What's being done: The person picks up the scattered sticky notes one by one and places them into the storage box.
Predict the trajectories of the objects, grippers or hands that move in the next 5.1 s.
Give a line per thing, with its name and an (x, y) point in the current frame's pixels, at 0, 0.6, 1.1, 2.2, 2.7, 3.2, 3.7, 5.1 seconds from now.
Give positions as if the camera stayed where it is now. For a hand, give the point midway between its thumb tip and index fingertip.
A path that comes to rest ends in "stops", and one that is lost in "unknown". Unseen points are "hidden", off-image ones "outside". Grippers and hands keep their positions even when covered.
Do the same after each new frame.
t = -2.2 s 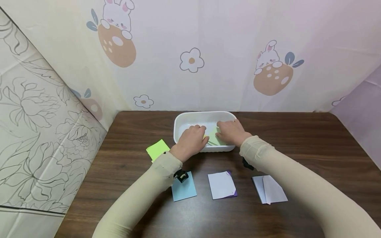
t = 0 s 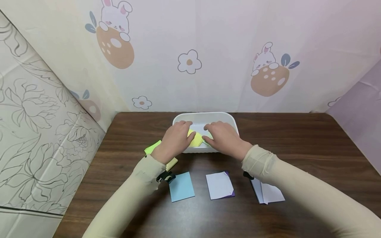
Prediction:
left hand: (198, 129) (187, 128) (179, 129) (166, 144) (163, 154) (162, 150) (160, 143) (157, 133)
right hand: (210, 134) (203, 139) (197, 143) (186, 160) (185, 163) (185, 163) (184, 160) (185, 158)

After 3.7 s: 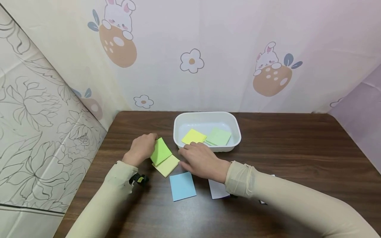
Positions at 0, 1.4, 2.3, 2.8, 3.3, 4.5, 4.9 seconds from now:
lime green sticky note pad: (160, 151) (159, 143) (164, 138) (166, 136) (168, 134) (176, 131) (180, 130)
left hand: (161, 142) (159, 132) (162, 127) (164, 125) (166, 123) (175, 120) (178, 119)
right hand: (186, 160) (187, 157) (188, 156) (190, 155) (190, 151) (198, 147) (200, 146)

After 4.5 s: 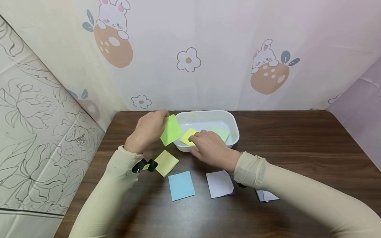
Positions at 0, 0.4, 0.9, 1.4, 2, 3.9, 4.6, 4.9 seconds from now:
lime green sticky note pad: (171, 130) (174, 129) (180, 127) (184, 126) (189, 126) (191, 134) stops
left hand: (172, 120) (175, 118) (179, 117) (183, 116) (189, 115) (194, 126) (198, 128) (198, 128)
right hand: (196, 146) (198, 145) (200, 143) (204, 141) (207, 138) (212, 134) stops

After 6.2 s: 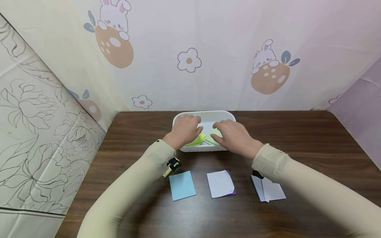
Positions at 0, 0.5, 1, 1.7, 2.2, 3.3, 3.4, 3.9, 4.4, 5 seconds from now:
left hand: (205, 127) (210, 129) (214, 131) (224, 137) (231, 146) (237, 164) (237, 166) (237, 173) stops
right hand: (219, 133) (224, 135) (231, 138) (244, 142) (252, 150) (264, 173) (264, 176) (267, 185) (268, 185) (269, 176)

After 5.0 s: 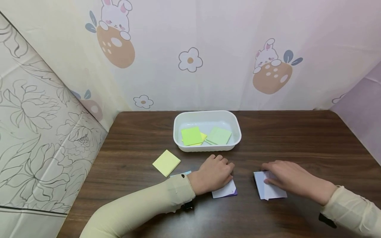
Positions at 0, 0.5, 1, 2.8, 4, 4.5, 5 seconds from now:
lavender sticky note pad: (270, 185) (269, 177) (267, 171) (264, 164) (260, 155) (255, 152) (254, 149)
left hand: (236, 175) (238, 175) (239, 173) (238, 164) (235, 159) (232, 157) (230, 154)
right hand: (270, 177) (273, 171) (271, 167) (268, 159) (264, 150) (261, 147) (261, 144)

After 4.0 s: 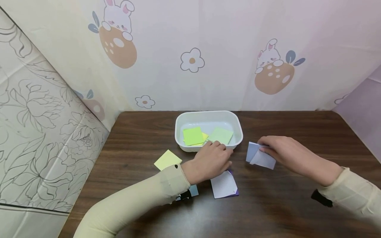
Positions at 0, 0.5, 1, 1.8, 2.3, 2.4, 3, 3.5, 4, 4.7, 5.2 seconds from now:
lavender sticky note pad: (261, 155) (257, 152) (256, 149) (250, 144) (243, 141) (242, 141) (235, 136) (232, 133) (225, 129) (221, 134) (221, 135)
left hand: (236, 159) (234, 158) (232, 154) (229, 149) (225, 147) (225, 147) (222, 145) (218, 141) (213, 140) stops
right hand: (266, 150) (263, 148) (263, 144) (257, 138) (250, 136) (249, 135) (243, 131) (239, 128) (232, 123) (226, 127) (227, 129)

